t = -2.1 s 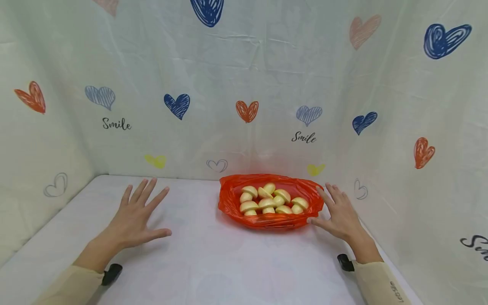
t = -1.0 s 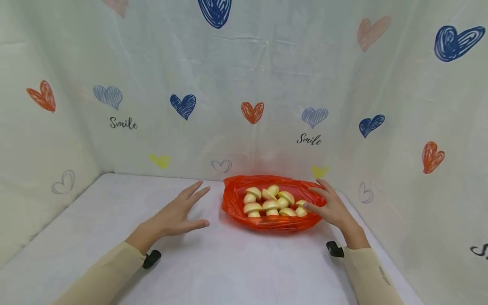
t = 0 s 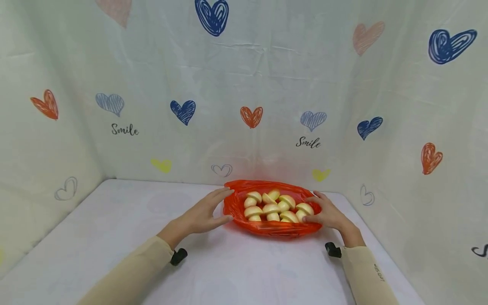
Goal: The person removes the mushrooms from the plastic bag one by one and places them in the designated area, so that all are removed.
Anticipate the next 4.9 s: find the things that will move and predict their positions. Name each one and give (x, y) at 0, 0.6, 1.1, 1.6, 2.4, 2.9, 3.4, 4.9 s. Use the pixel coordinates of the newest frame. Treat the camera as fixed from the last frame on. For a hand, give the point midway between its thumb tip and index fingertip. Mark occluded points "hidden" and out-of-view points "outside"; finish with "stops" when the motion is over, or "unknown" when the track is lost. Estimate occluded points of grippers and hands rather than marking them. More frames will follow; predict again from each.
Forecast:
left hand: (230, 206) (248, 204) (256, 208) (256, 211) (256, 213) (256, 213) (256, 214) (247, 202)

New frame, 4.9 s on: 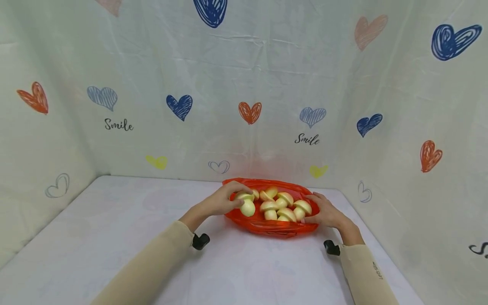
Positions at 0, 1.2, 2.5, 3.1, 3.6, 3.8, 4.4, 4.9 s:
cream toy mushroom: (246, 204) (209, 214) (202, 208) (201, 207) (202, 206) (204, 205) stops
left hand: (245, 200) (207, 210) (201, 204) (200, 203) (202, 207) (204, 206) (205, 202) (205, 202)

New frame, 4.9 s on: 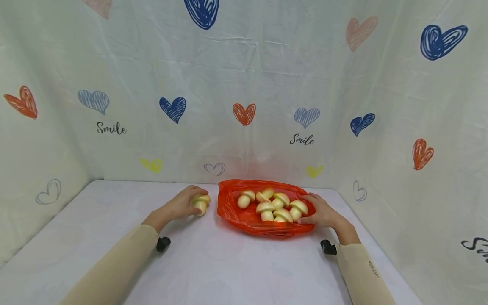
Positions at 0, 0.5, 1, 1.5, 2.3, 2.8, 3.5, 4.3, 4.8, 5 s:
left hand: (200, 204) (200, 203) (203, 205) (215, 205) (241, 211) (248, 207) (251, 201) stops

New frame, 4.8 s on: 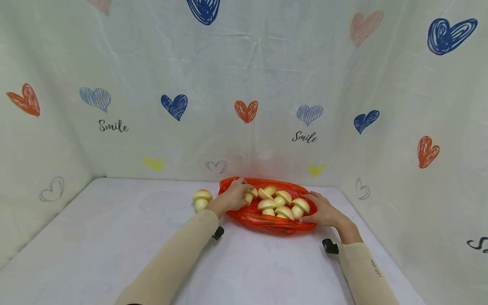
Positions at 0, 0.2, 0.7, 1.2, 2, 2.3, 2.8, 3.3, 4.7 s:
cream toy mushroom: (250, 195) (250, 195) (251, 195) (252, 197) (253, 199) (254, 198) (252, 198) (251, 198) (222, 201)
left hand: (250, 198) (250, 197) (251, 198) (252, 199) (254, 201) (254, 201) (253, 199) (252, 201) (220, 204)

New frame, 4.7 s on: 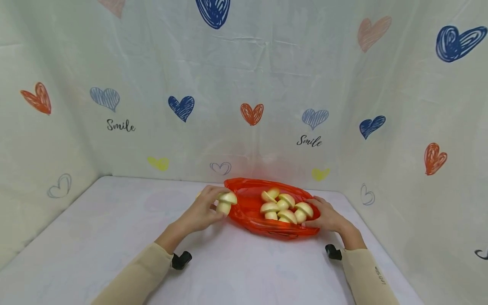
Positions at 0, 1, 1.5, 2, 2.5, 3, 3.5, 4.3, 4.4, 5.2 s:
cream toy mushroom: (226, 202) (209, 193) (201, 189) (194, 189) (189, 192) (186, 196) (185, 197) stops
left hand: (224, 205) (208, 195) (200, 191) (191, 191) (187, 193) (184, 196) stops

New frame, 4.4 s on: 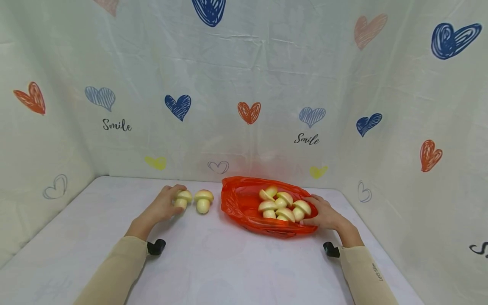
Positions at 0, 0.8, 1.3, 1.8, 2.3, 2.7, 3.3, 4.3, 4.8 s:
left hand: (180, 200) (181, 199) (180, 197) (178, 194) (180, 192) (189, 193) (200, 199) (221, 204) (240, 204)

